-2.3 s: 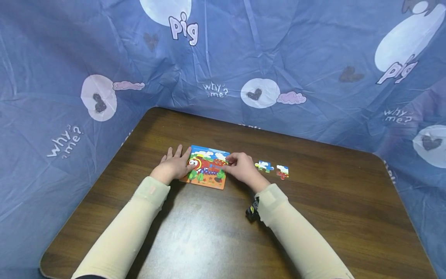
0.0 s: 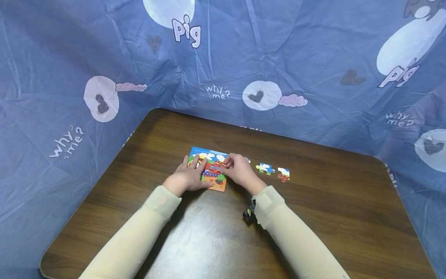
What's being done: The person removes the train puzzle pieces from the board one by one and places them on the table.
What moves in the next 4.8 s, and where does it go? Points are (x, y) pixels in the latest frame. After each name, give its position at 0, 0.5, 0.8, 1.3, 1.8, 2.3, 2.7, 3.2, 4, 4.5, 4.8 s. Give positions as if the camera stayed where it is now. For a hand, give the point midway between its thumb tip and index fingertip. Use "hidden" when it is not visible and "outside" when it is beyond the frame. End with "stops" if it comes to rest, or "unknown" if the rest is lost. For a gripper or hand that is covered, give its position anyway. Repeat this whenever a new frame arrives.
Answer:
red and green puzzle edge piece with train rear: (220, 168) (218, 168) (218, 168) (219, 167) (224, 165) (234, 166) (246, 169) (261, 175) (286, 186) (287, 189) (284, 190)
right hand: (220, 166) (220, 166) (220, 166) (221, 165) (227, 163) (237, 164) (246, 166) (261, 170) (285, 181) (285, 184) (283, 185)

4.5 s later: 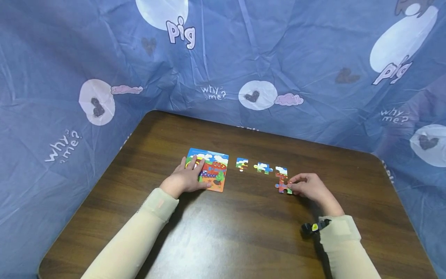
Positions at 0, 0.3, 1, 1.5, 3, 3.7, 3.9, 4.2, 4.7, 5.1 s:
right hand: (282, 182) (281, 184) (279, 184) (279, 183) (245, 166) (228, 166) (224, 167) (218, 168) (210, 167) (206, 170)

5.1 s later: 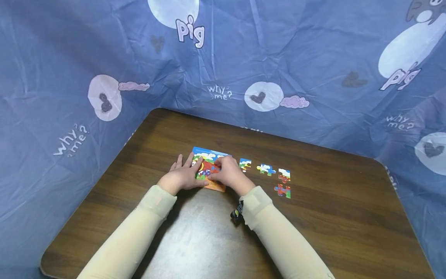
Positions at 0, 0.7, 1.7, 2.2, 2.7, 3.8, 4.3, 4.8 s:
red puzzle piece with train body and blue wheels: (208, 168) (208, 165) (210, 165) (222, 166) (237, 168) (264, 181) (265, 186) (265, 186)
right hand: (209, 169) (211, 165) (214, 161) (227, 162) (239, 163) (264, 174) (264, 180) (262, 181)

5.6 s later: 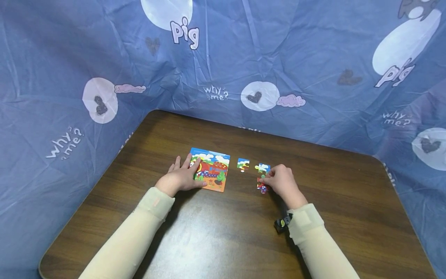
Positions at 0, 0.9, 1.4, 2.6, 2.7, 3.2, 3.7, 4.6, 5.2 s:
right hand: (260, 180) (251, 171) (229, 165) (203, 165) (202, 166) (198, 167) stops

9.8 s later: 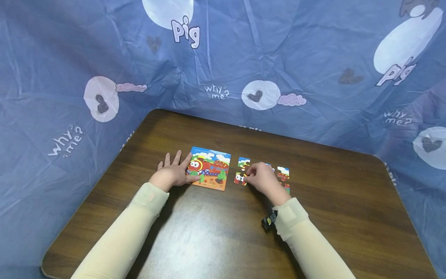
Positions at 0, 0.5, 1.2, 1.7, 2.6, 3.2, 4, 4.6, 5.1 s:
orange puzzle corner piece: (217, 181) (217, 181) (217, 181) (217, 181) (218, 180) (217, 179) (237, 184) (261, 193) (278, 202)
right hand: (242, 175) (240, 178) (227, 177) (215, 181) (216, 181) (217, 174) (237, 179) (260, 187) (276, 195)

